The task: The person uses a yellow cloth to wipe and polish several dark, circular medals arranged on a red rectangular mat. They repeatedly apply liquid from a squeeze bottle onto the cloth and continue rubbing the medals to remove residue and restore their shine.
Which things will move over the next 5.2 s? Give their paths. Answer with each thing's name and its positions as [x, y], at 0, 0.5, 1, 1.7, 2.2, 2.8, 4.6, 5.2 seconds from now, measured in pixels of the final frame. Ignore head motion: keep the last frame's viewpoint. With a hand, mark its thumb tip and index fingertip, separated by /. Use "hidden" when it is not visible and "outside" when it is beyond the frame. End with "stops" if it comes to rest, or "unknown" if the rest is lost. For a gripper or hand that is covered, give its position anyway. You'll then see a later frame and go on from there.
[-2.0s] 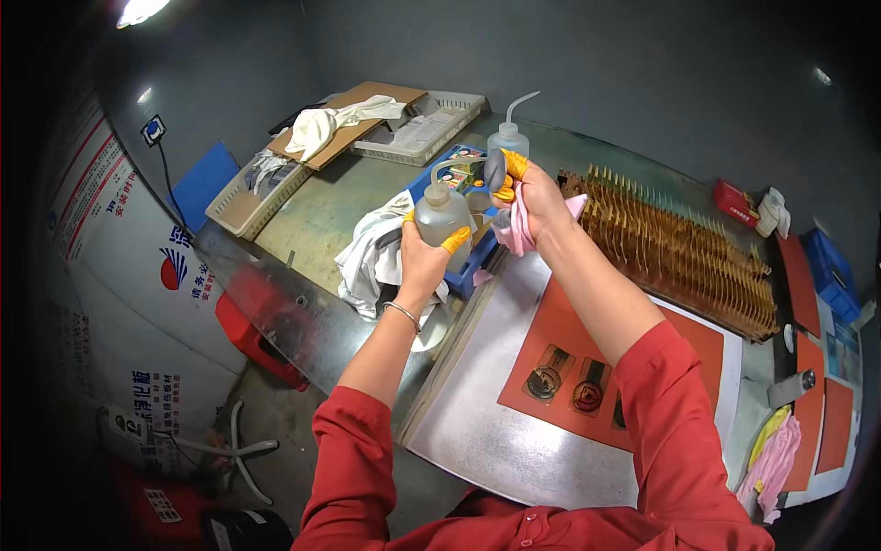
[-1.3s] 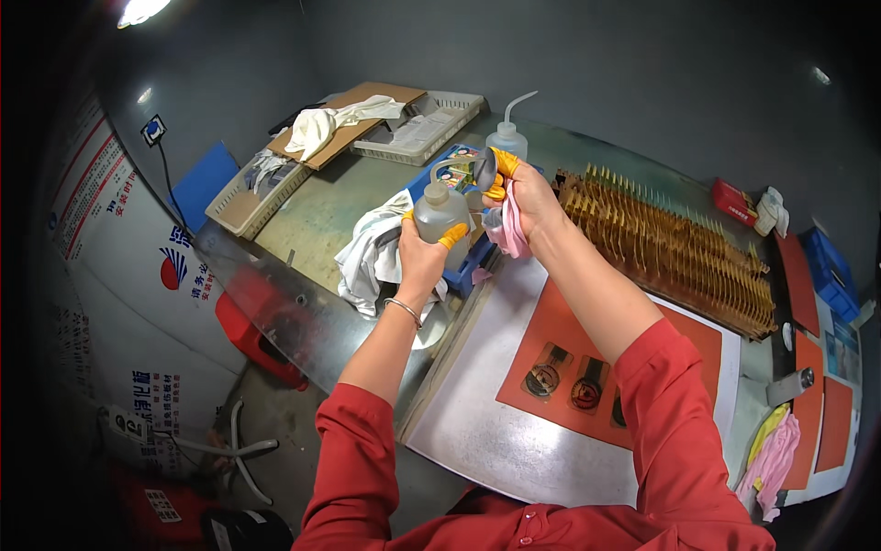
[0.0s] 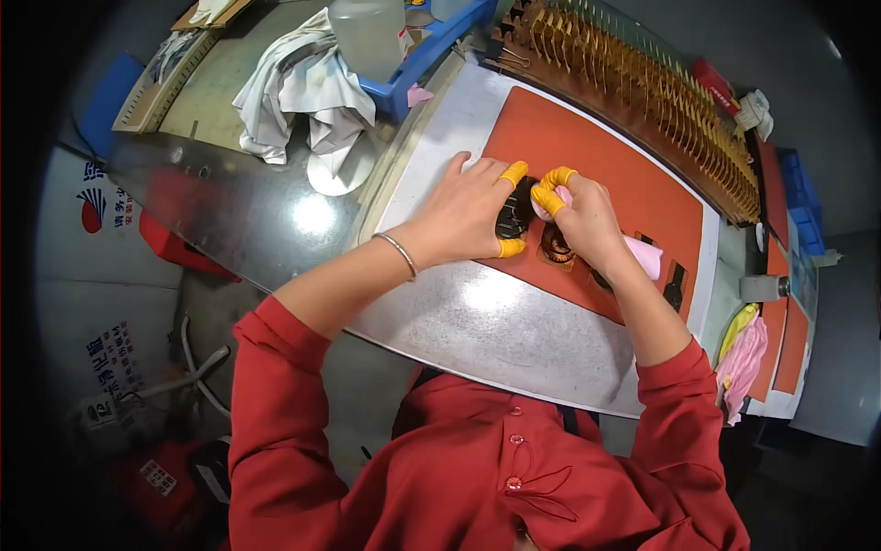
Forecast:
pink polishing cloth: [606, 237] [606, 240] [607, 253] [606, 238] [612, 225] [600, 209] [615, 230] [613, 210]
left hand: [514, 240]/[518, 172] [469, 177]/[478, 150] stops
right hand: [539, 193]/[546, 192] [506, 187]/[516, 181] [503, 222]/[513, 222] [506, 217]/[506, 214] [511, 192]/[513, 186] [512, 190]/[517, 186] [511, 214]/[513, 208] [516, 205]/[519, 199]

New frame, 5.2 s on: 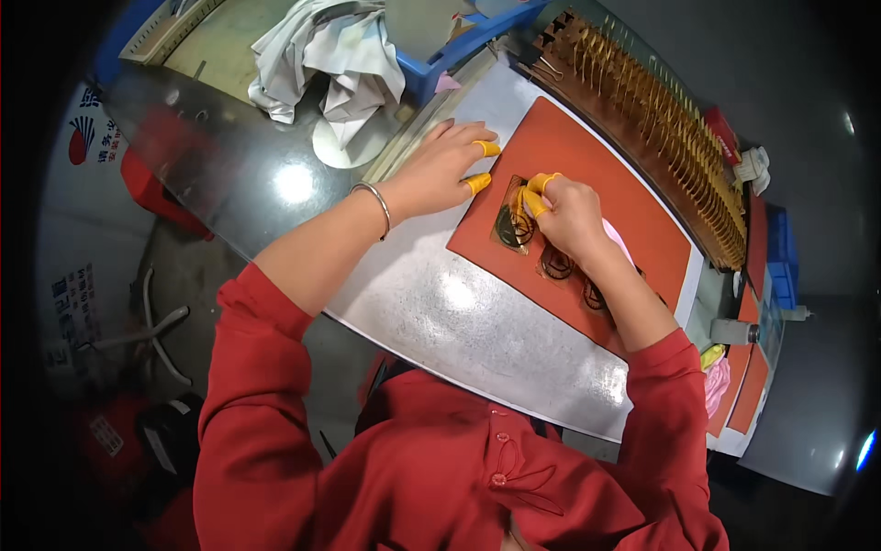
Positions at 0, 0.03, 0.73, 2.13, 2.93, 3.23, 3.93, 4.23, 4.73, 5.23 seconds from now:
pink polishing cloth: [614, 240] [615, 244] [612, 269] [617, 281] [623, 280] [619, 277] [622, 264] [621, 270] [620, 254] [619, 248]
right hand: [521, 216]/[525, 210] [521, 216]/[526, 210] [519, 238]/[525, 235] [525, 246]/[529, 237] [536, 229]/[543, 229] [527, 228]/[534, 222] [534, 222]/[537, 216] [532, 223]/[535, 216] [531, 210]/[536, 203] [529, 205]/[532, 194]

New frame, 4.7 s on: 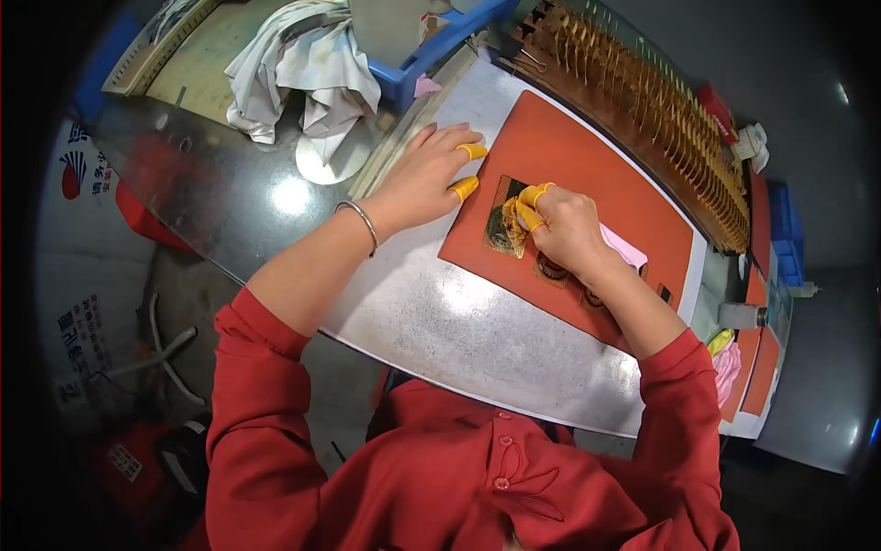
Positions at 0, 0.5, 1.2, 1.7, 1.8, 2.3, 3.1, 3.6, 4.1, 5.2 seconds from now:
pink polishing cloth: [619, 245] [618, 239] [621, 224] [623, 228] [627, 230] [613, 234] [657, 158] [504, 15] [487, 17] [614, 232]
left hand: [468, 180]/[483, 154] [468, 181]/[483, 154] [466, 181]/[484, 154] [467, 180]/[483, 154] [466, 179]/[482, 153] [464, 180]/[481, 154] [386, 63]/[345, 18] [411, 32]/[361, 5] [407, 30]/[362, 10] [459, 172]/[474, 146]
right hand: [525, 206]/[529, 198] [522, 201]/[524, 190] [525, 191]/[529, 183] [524, 202]/[528, 195] [525, 196]/[530, 189] [513, 217]/[514, 211] [638, 62]/[626, 66] outside outside [502, 207]/[505, 198]

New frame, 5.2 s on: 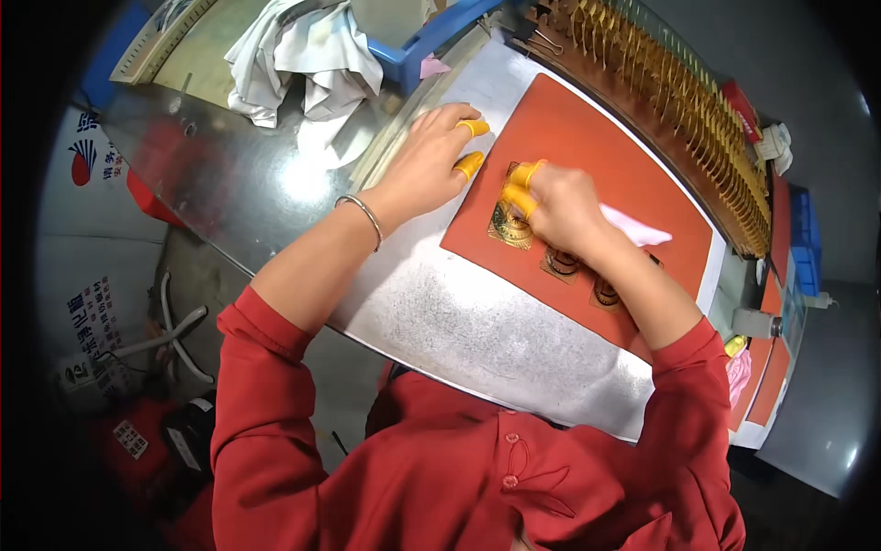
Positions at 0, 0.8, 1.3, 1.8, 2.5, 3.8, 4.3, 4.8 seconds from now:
pink polishing cloth: [629, 227] [644, 219] [647, 246] [637, 265] hidden [672, 240] outside outside
translucent squeeze bottle: [385, 15] [385, 15] [385, 15] [385, 15] [385, 15] [385, 15] outside outside
left hand: [468, 157]/[483, 130] [466, 154]/[483, 130] [465, 151]/[482, 128] [468, 152]/[483, 127] [467, 151]/[485, 130] [402, 73]/[391, 33] [425, 9]/outside [418, 9]/outside
right hand: [512, 195]/[516, 185] [535, 201]/[535, 194] [542, 221]/[551, 219] [531, 233]/[544, 234] [516, 180]/[522, 175] [653, 143]/[640, 151] outside outside

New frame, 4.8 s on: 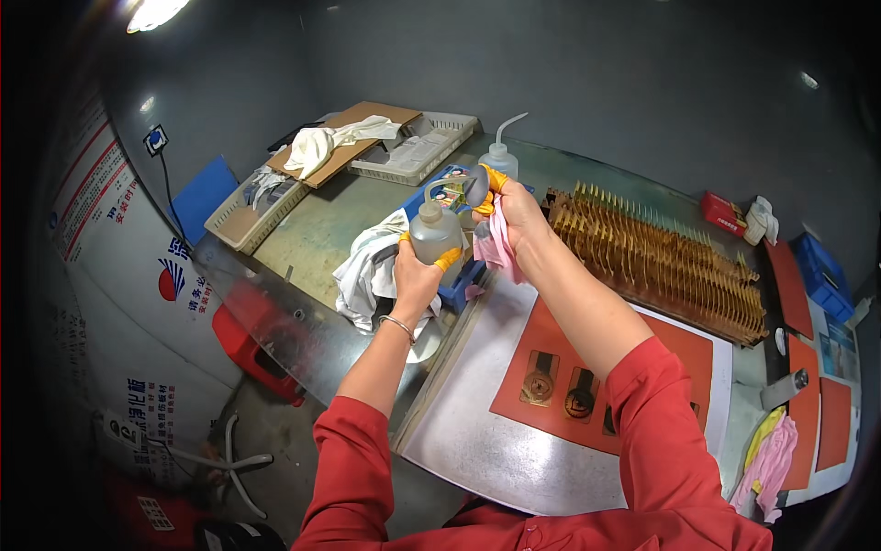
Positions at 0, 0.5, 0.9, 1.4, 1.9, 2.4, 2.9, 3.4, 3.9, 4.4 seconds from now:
pink polishing cloth: [493, 240] [509, 244] [635, 411] [653, 422] [653, 418] [654, 421] [652, 412] [659, 392] [662, 404] [659, 412]
translucent squeeze bottle: [435, 234] [433, 232] [447, 279] stops
left hand: [456, 252]/[424, 232] [449, 248]/[417, 229] [491, 312]/[471, 277] [495, 323]/[494, 298] [496, 325]/[493, 302] [493, 321]/[492, 304] [490, 323]/[492, 309] stops
right hand: [484, 176]/[473, 172] [509, 159]/[494, 169] [594, 364]/[597, 367] [575, 391]/[579, 386] [570, 386]/[575, 380] [577, 391]/[585, 393] [575, 406]/[577, 403] [580, 381]/[587, 378] [582, 398]/[583, 390] [579, 407]/[582, 403]

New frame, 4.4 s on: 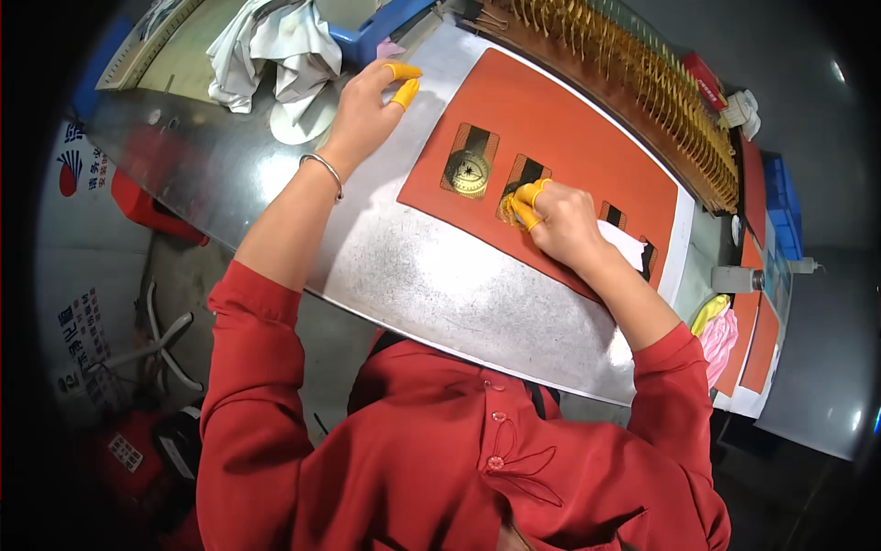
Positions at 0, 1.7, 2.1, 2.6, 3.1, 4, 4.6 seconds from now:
pink polishing cloth: [621, 245] [619, 230] [626, 258] [624, 255] [628, 255] [630, 227] [616, 204]
right hand: [519, 214]/[523, 209] [534, 209]/[540, 201] [530, 227]/[541, 227] [525, 225]/[536, 224] [532, 225]/[537, 219] [537, 172]/[539, 168] [536, 167]/[539, 160]

